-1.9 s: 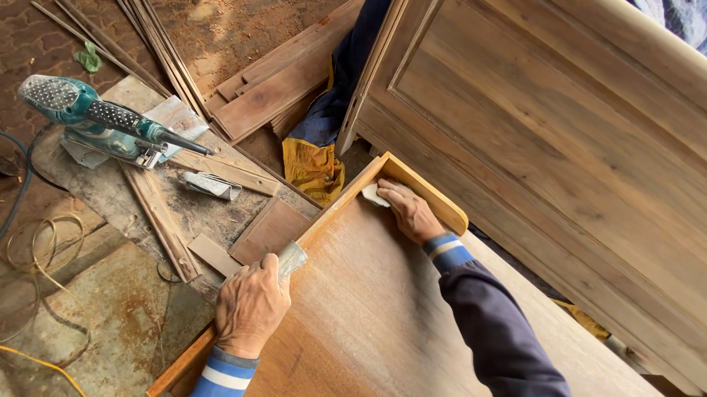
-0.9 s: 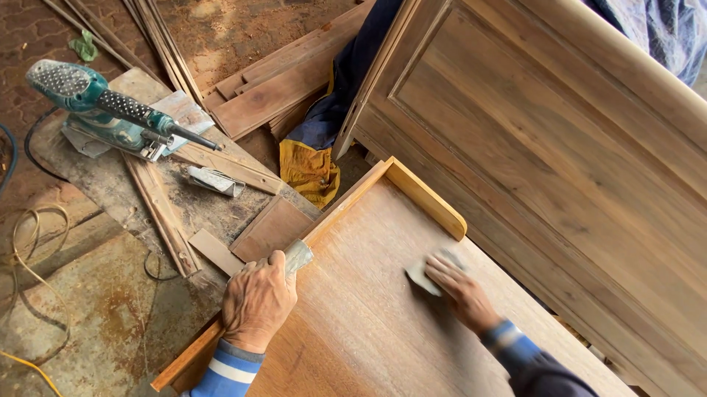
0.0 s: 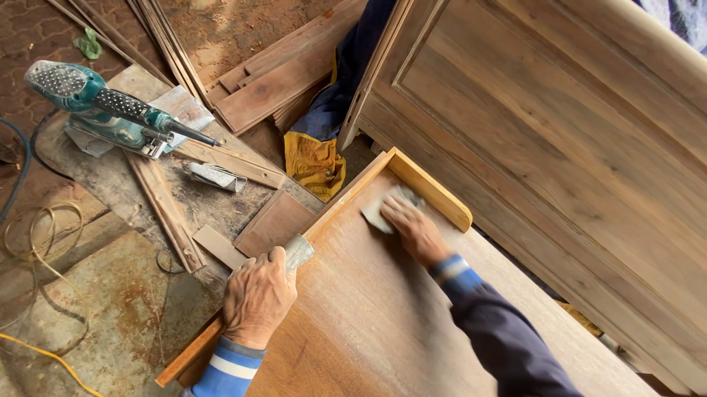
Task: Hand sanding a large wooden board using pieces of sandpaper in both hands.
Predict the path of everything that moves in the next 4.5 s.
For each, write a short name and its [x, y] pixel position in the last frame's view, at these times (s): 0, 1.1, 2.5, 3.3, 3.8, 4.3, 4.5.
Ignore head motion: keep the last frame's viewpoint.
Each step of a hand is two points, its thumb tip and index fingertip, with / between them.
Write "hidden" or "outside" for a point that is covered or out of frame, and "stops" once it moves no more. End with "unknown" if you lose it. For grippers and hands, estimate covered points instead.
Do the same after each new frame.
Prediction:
folded pale grey sandpaper: [387, 210] [434, 259] [368, 189] [431, 251] [367, 200] [348, 229] [356, 216]
right hand: [404, 220]/[381, 203] [440, 295]/[437, 271] [377, 217]/[360, 197] [450, 279]/[430, 257] [364, 211]/[363, 204] [338, 241]/[340, 224] [356, 225]/[354, 221]

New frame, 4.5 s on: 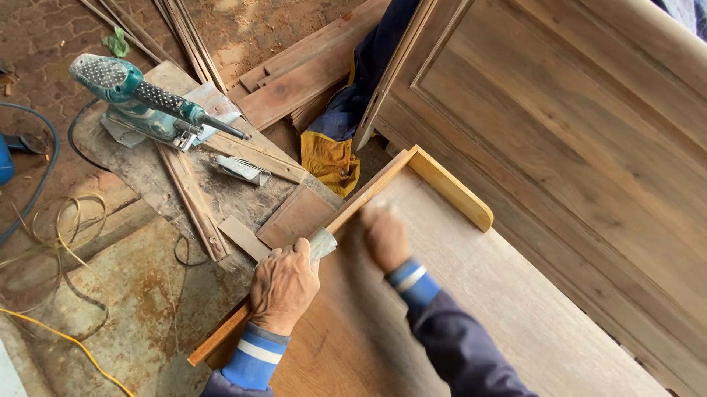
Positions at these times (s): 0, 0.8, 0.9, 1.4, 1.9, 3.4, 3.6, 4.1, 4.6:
folded pale grey sandpaper: [378, 208] [409, 279] [425, 288] [432, 290] [410, 297] [360, 231] [429, 271] [411, 253] [409, 229]
right hand: [377, 218]/[375, 213] [447, 302]/[409, 287] [453, 309]/[418, 292] [460, 307]/[422, 291] [448, 331]/[408, 308] [386, 249]/[353, 236] [462, 292]/[424, 279] [448, 275]/[407, 261] [445, 253]/[404, 235]

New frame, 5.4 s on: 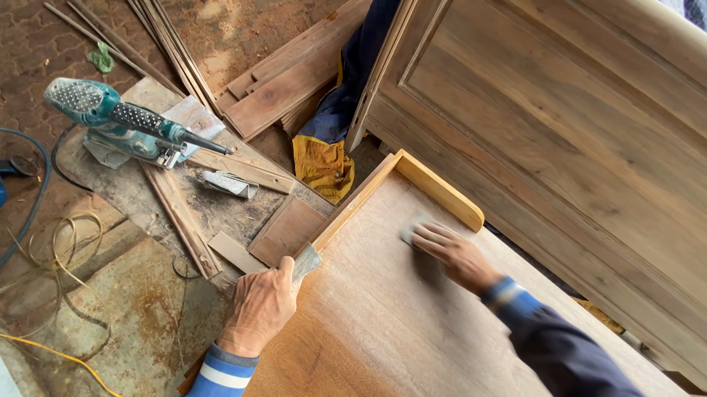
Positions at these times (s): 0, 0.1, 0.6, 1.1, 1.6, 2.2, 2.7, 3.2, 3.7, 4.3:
folded pale grey sandpaper: [416, 232] [379, 206] [406, 214] [428, 220] [415, 202] [427, 215] [450, 231] [460, 241] [385, 192] [369, 208]
right hand: [451, 250]/[412, 234] [417, 226]/[381, 210] [435, 229]/[404, 214] [458, 235]/[423, 223] [445, 219]/[407, 205] [457, 228]/[425, 212] [476, 249]/[445, 230] [497, 266]/[457, 244] [415, 215]/[381, 192] [399, 234]/[363, 210]

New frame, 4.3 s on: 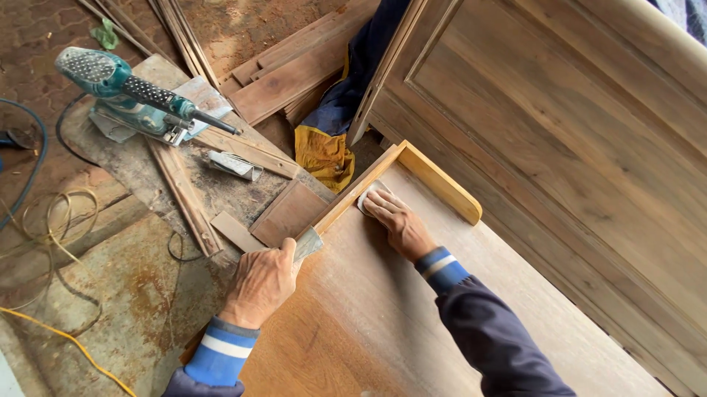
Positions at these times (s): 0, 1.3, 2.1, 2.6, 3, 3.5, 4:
folded pale grey sandpaper: [371, 200] [343, 235] [402, 327] [356, 272] [345, 240] [386, 260] [407, 265]
right hand: [400, 226]/[365, 201] [363, 261]/[337, 240] [427, 356]/[400, 333] [388, 290]/[356, 273] [375, 264]/[338, 242] [417, 283]/[383, 263] [438, 283]/[400, 266]

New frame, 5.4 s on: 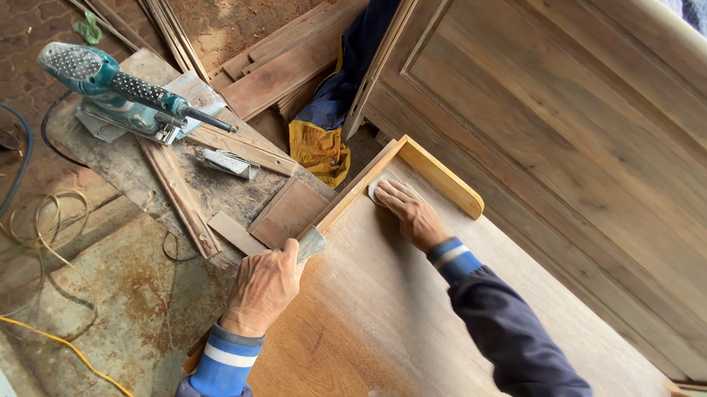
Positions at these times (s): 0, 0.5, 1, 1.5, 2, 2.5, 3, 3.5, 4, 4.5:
folded pale grey sandpaper: [379, 191] [411, 195] [464, 198] [449, 176] [428, 158] [430, 150] [466, 176] [561, 231] [453, 180] [399, 177]
right hand: [411, 209]/[377, 191] [426, 208]/[408, 193] [470, 223]/[454, 200] [456, 204]/[442, 182] [438, 185]/[419, 166] [435, 186]/[415, 167] [463, 211]/[444, 196] [535, 251]/[531, 230] [454, 199]/[446, 177] [428, 205]/[402, 179]

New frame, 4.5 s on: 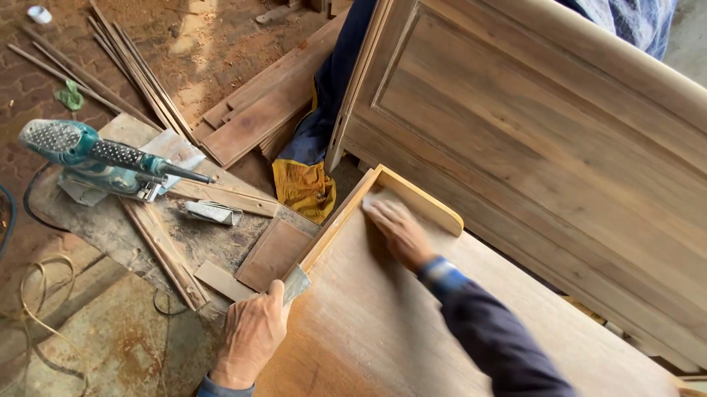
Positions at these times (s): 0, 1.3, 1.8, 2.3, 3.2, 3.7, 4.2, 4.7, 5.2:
folded pale grey sandpaper: [377, 204] [438, 232] [403, 220] [377, 199] [441, 244] [385, 218] [403, 245] [411, 232] [369, 217]
right hand: [408, 229]/[380, 206] [446, 253]/[428, 231] [434, 241]/[400, 224] [407, 230]/[376, 210] [451, 278]/[430, 250] [416, 238]/[387, 214] [421, 256]/[397, 243] [433, 262]/[403, 240] [394, 244]/[365, 225]

